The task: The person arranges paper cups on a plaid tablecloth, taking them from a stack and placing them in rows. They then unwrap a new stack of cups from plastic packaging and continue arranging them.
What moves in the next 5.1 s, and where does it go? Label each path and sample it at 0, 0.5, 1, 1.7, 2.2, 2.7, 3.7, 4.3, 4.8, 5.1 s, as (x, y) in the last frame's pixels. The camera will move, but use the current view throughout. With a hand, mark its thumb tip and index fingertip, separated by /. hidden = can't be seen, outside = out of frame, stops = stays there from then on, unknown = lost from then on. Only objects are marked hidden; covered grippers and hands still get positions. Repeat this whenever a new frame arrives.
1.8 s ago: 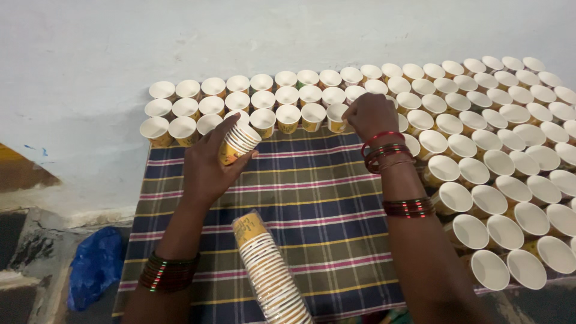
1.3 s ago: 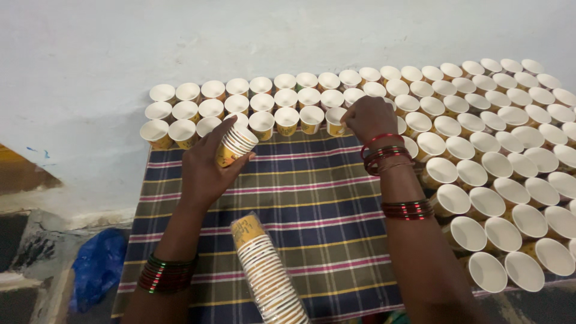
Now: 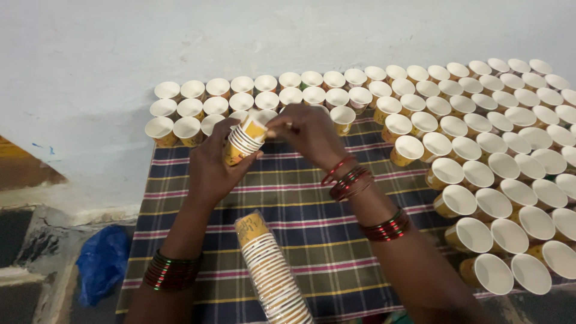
short stack of paper cups: (243, 144) (239, 145) (240, 145) (238, 145) (238, 145) (239, 145) (185, 125) (78, 140) (83, 135) (91, 134)
yellow paper cup: (256, 127) (372, 98) (365, 114) stops
olive patterned paper cup: hidden hidden hidden hidden hidden hidden (245, 105) (149, 159) (142, 159) (143, 158)
left hand: (261, 151)/(237, 122) (259, 151)/(234, 119) (259, 153)/(235, 120) (257, 152)/(234, 119) (257, 152)/(233, 120) (257, 152)/(234, 120) (206, 127)/(165, 104) (88, 124)/(51, 127) (95, 121)/(55, 121) (104, 119)/(62, 120)
right hand: (272, 130)/(270, 126) (383, 94)/(383, 92) (376, 107)/(381, 110) (368, 112)/(377, 115) (367, 115)/(371, 116) (303, 108)/(301, 103) (268, 109)/(265, 103) (170, 162)/(166, 158) (165, 161)/(160, 159) (164, 160)/(159, 158)

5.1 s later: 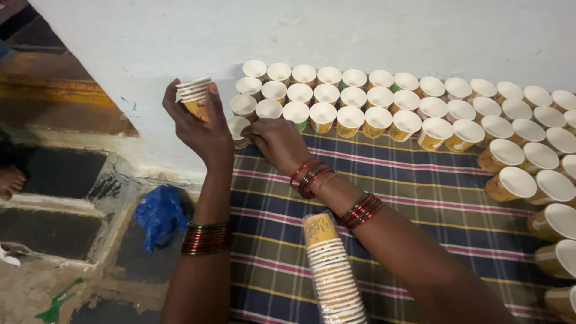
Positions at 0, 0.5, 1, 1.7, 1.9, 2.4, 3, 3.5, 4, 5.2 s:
short stack of paper cups: (197, 99) (206, 98) (251, 106) (179, 103) (185, 106) (185, 107) (193, 98) (245, 103) (238, 103) (202, 99)
picture-printed paper cup: hidden hidden hidden hidden hidden hidden hidden hidden (271, 69) (259, 138)
left hand: (212, 87)/(178, 80) (225, 89)/(188, 75) (271, 107)/(238, 74) (188, 91)/(170, 92) (191, 93)/(177, 95) (192, 93)/(176, 95) (210, 89)/(175, 80) (267, 104)/(233, 69) (257, 100)/(219, 68) (219, 91)/(181, 70)
right hand: (249, 137)/(245, 134) (258, 116)/(254, 109) (281, 98)/(271, 90) (250, 167)/(243, 152) (249, 164)/(239, 151) (249, 165)/(239, 154) (249, 135)/(244, 128) (268, 100)/(264, 91) (294, 75)/(288, 72) (271, 140)/(268, 138)

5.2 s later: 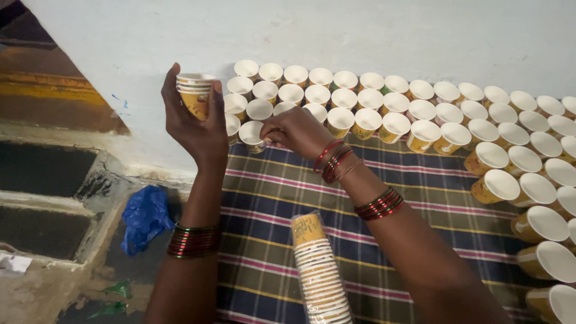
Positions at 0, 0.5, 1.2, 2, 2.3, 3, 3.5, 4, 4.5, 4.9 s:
short stack of paper cups: (196, 95) (199, 96) (247, 107) (243, 105) stops
yellow paper cup with white seam: hidden hidden hidden (288, 75) (294, 101) (280, 139) stops
left hand: (214, 88)/(175, 66) (217, 86)/(178, 66) (270, 105)/(236, 69) (265, 104)/(232, 71) stops
right hand: (265, 137)/(262, 136) (266, 135)/(262, 133) (268, 98)/(263, 93) (308, 71)/(305, 73) (311, 90)/(307, 94) (296, 138)/(290, 138) (296, 138)/(292, 137) (293, 136)/(292, 138) (291, 133)/(291, 136) (290, 130)/(292, 134)

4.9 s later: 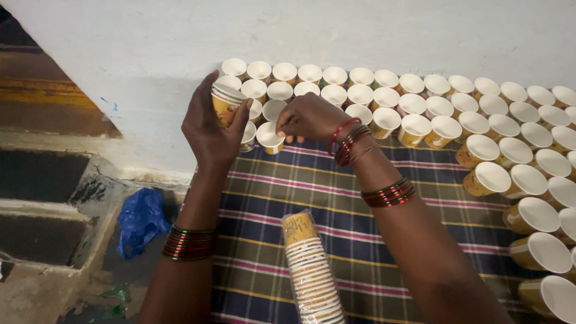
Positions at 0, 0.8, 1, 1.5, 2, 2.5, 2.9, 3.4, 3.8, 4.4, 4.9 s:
short stack of paper cups: (228, 103) (242, 107) (246, 106) (240, 110) (239, 109) (239, 108) (239, 109) (239, 109) (241, 110) (251, 114) (250, 114)
brown patterned paper cup: hidden hidden hidden (285, 96) (304, 140) (297, 139) stops
left hand: (250, 101)/(214, 72) (265, 112)/(231, 78) (268, 112)/(233, 81) (264, 107)/(230, 79) (262, 106)/(230, 78) (261, 105)/(229, 77) (262, 105)/(229, 77) (263, 106)/(230, 78) (265, 108)/(229, 77) (274, 117)/(240, 89) (277, 117)/(240, 86)
right hand: (280, 129)/(282, 133) (268, 111)/(260, 101) (264, 109)/(260, 105) (307, 86)/(300, 85) (325, 133)/(316, 130) (315, 132)/(309, 133) (316, 133)/(311, 133) (317, 130)/(311, 132) (316, 127)/(311, 125) (273, 110)/(266, 109) (294, 70)/(290, 66)

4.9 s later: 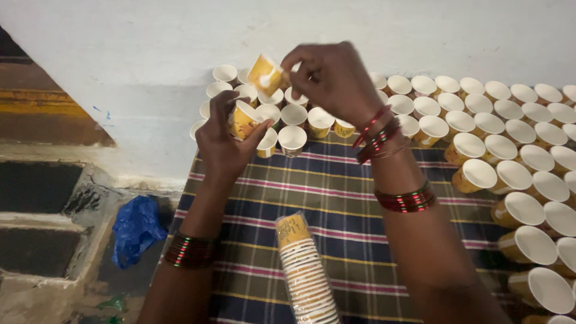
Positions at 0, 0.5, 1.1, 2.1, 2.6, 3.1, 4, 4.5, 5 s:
short stack of paper cups: (245, 120) (241, 119) (242, 118) (247, 120) (289, 140) (299, 147) (354, 146) (351, 147) (349, 146)
yellow paper cup: (266, 75) (311, 103) (325, 146) stops
left hand: (272, 121)/(234, 92) (264, 116)/(230, 87) (265, 114)/(233, 87) (271, 117)/(238, 88) (306, 144)/(287, 101) (311, 157)/(300, 109) (296, 134)/(289, 106) stops
right hand: (287, 75)/(283, 72) (330, 100)/(326, 96) (337, 153)/(336, 149) (334, 154)/(334, 150) (329, 150)/(330, 125) (319, 160)/(316, 150) (366, 153)/(364, 151) (359, 155)/(358, 152) (358, 155)/(356, 153)

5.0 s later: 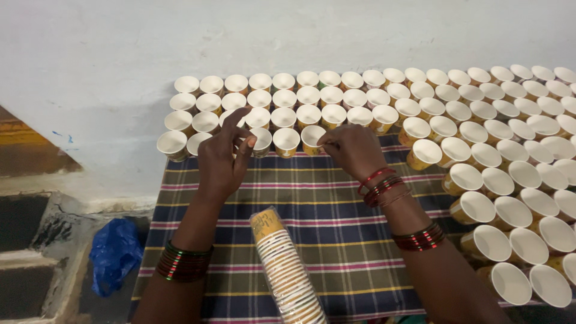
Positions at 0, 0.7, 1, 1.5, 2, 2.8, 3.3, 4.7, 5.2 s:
plastic-wrapped long stack of cups: (285, 270) (285, 270) (285, 270) (285, 270) (285, 270) (284, 269) (277, 252) (277, 251) (246, 222)
left hand: (257, 135)/(247, 109) (258, 135)/(248, 109) (258, 135)/(248, 109) (259, 136)/(249, 110) (256, 135)/(246, 109) (251, 132)/(245, 114) (262, 141)/(261, 130) (293, 310)/(294, 297) (296, 262)/(286, 245)
right hand: (323, 147)/(321, 145) (322, 147)/(321, 146) (321, 148)/(321, 147) (322, 148)/(319, 136) (285, 182)/(282, 171) (259, 234)/(263, 211) (267, 188)/(266, 169) (259, 210)/(253, 170) (259, 199)/(235, 181)

